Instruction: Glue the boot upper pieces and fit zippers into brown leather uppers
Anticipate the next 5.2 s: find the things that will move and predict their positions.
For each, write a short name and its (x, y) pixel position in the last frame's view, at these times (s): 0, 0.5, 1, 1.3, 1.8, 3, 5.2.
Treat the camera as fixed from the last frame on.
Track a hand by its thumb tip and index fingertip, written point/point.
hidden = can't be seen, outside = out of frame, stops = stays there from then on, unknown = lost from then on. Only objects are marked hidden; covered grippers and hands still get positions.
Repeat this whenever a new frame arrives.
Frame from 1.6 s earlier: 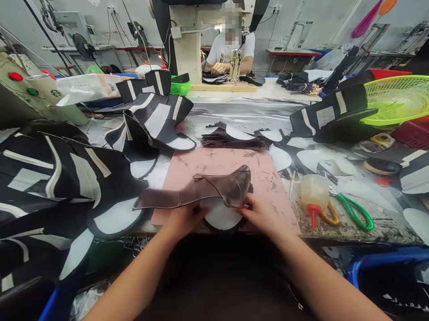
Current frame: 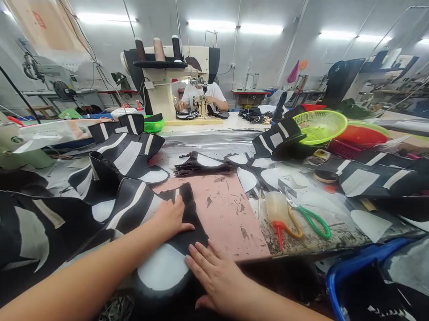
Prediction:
brown leather boot upper with black taped lining: (156, 218) (164, 210) (156, 213) (159, 214) stops
glue squeeze bottle with red nozzle: (277, 211) (278, 213) (237, 184) (213, 176) (208, 174) hidden hidden
white half-moon reinforcement piece: (163, 267) (152, 248) (158, 252) (164, 253) (167, 255) (165, 252) (163, 254)
left hand: (193, 225)/(183, 203) (176, 239)/(191, 202) (173, 246)/(191, 202) (177, 251)/(191, 201) (181, 251)/(192, 203) (184, 248)/(193, 202) (170, 253)/(191, 202)
right hand: (190, 315)/(184, 261) (274, 198)/(286, 195) (239, 184)/(237, 180) (207, 181)/(216, 178) (203, 178)/(212, 173) unknown

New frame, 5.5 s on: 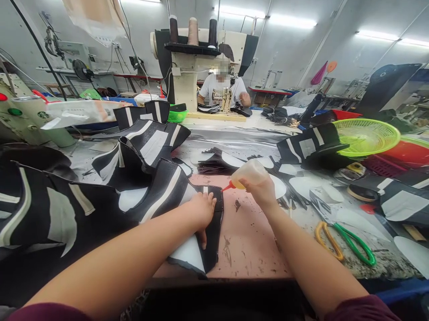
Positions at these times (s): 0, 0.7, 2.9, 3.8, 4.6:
brown leather boot upper with black taped lining: (186, 205) (187, 209) (224, 229) (220, 206) (219, 207)
glue squeeze bottle with red nozzle: (247, 175) (257, 212) outside (325, 208) (309, 211)
white half-moon reinforcement piece: (190, 253) (192, 252) (170, 191) (205, 163) (204, 163)
left hand: (200, 252)/(217, 200) (202, 252)/(218, 199) (201, 234)/(218, 243) (262, 249)/(257, 227) (265, 252)/(258, 228)
right hand: (239, 178)/(248, 169) (249, 214)/(254, 214) outside/(417, 245) (321, 210)/(319, 203) (302, 211)/(306, 205)

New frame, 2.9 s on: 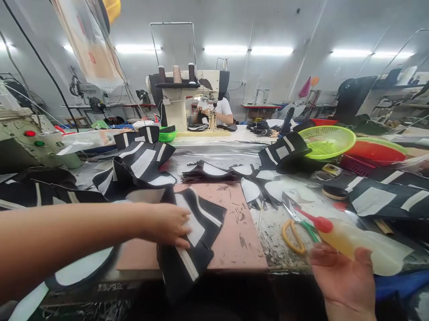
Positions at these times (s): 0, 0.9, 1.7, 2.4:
brown leather boot upper with black taped lining: (189, 227) (193, 211) stops
glue squeeze bottle with red nozzle: (359, 245) (274, 207) (264, 210) (269, 230)
white half-moon reinforcement piece: (144, 196) (179, 175) stops
left hand: (168, 231)/(182, 240) (226, 248)/(226, 229) (229, 250)/(227, 229) (224, 250)/(226, 231)
right hand: (363, 245)/(337, 230) (267, 207)/(273, 203) (256, 210)/(265, 206) (260, 233)/(268, 226)

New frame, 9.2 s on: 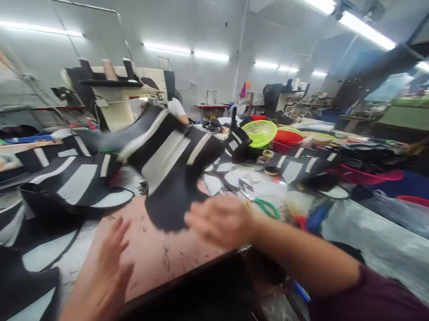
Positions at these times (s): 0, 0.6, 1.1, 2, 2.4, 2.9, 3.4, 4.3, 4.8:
brown leather boot upper with black taped lining: (166, 160) (152, 214) (153, 211) (156, 208) (156, 207) (154, 229) (171, 226) (148, 233) (144, 234)
glue squeeze bottle with red nozzle: (295, 212) (295, 212) (295, 212) (295, 212) (295, 212) (295, 212) (295, 212) (291, 186) (202, 186)
white half-moon reinforcement piece: (179, 171) (171, 174) (190, 164) (170, 256) (172, 256) (165, 295) (157, 283) (153, 263) (139, 278)
left hand: (131, 249)/(129, 220) (183, 268)/(191, 248) (172, 271)/(178, 255) (162, 257)/(156, 268) (167, 262)/(173, 249) (164, 278)/(175, 264) (189, 255)/(196, 235) (165, 259)/(178, 220) (161, 268)/(178, 224)
right hand: (208, 227)/(197, 219) (189, 180)/(187, 182) (190, 165)/(191, 167) (190, 242)/(184, 231) (186, 249)/(180, 235) (205, 281)/(183, 273) outside/(180, 290) (309, 182)/(286, 183) (197, 189)/(204, 188)

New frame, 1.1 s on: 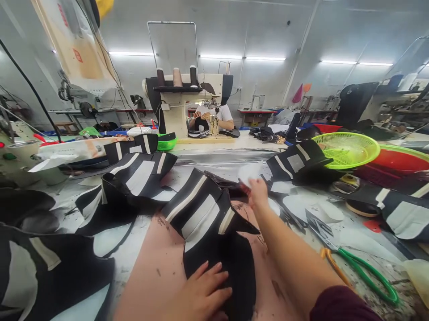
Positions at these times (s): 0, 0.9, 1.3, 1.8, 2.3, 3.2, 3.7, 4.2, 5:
brown leather boot upper with black taped lining: (202, 221) (208, 220) (208, 218) (206, 248) (229, 254) (198, 247) (192, 245) (193, 242) (193, 241)
glue squeeze bottle with red nozzle: (419, 278) (419, 278) (419, 278) (419, 278) (419, 278) outside (268, 207) (258, 204) (271, 235)
white half-moon reinforcement piece: (251, 175) (236, 307) (239, 309) outside outside (213, 307) (195, 320) (195, 314) (196, 312)
left hand: (224, 314)/(231, 292) (214, 289)/(206, 302) (219, 298)/(225, 281) outside/(233, 311) (250, 305)/(254, 272) (217, 293)/(229, 240) (210, 300)/(227, 244) stops
right hand: (248, 175)/(248, 178) (247, 280)/(237, 258) (242, 288)/(234, 264) outside outside outside (262, 211)/(267, 209) (250, 208)/(256, 204) (262, 241)/(267, 240)

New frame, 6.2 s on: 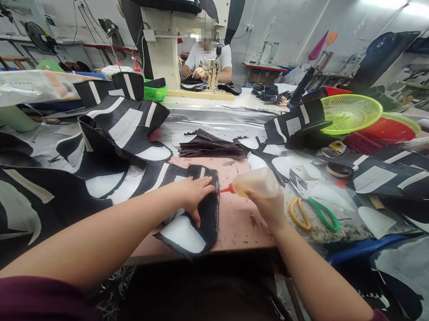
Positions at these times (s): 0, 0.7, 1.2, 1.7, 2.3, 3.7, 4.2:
brown leather boot upper with black taped lining: (181, 192) (179, 190) (217, 210) (186, 191) (184, 193) (188, 192) (188, 193)
glue squeeze bottle with red nozzle: (253, 185) (340, 208) outside (357, 216) (276, 184) (289, 227) (275, 208)
white half-moon reinforcement piece: (184, 235) (186, 237) (148, 163) (177, 144) (163, 148) (168, 147) (168, 148)
left hand: (196, 229)/(214, 190) (200, 224)/(196, 199) (179, 199)/(184, 207) (214, 239)/(220, 224) (235, 224)/(227, 201) (225, 217)/(225, 203) (223, 217)/(224, 204)

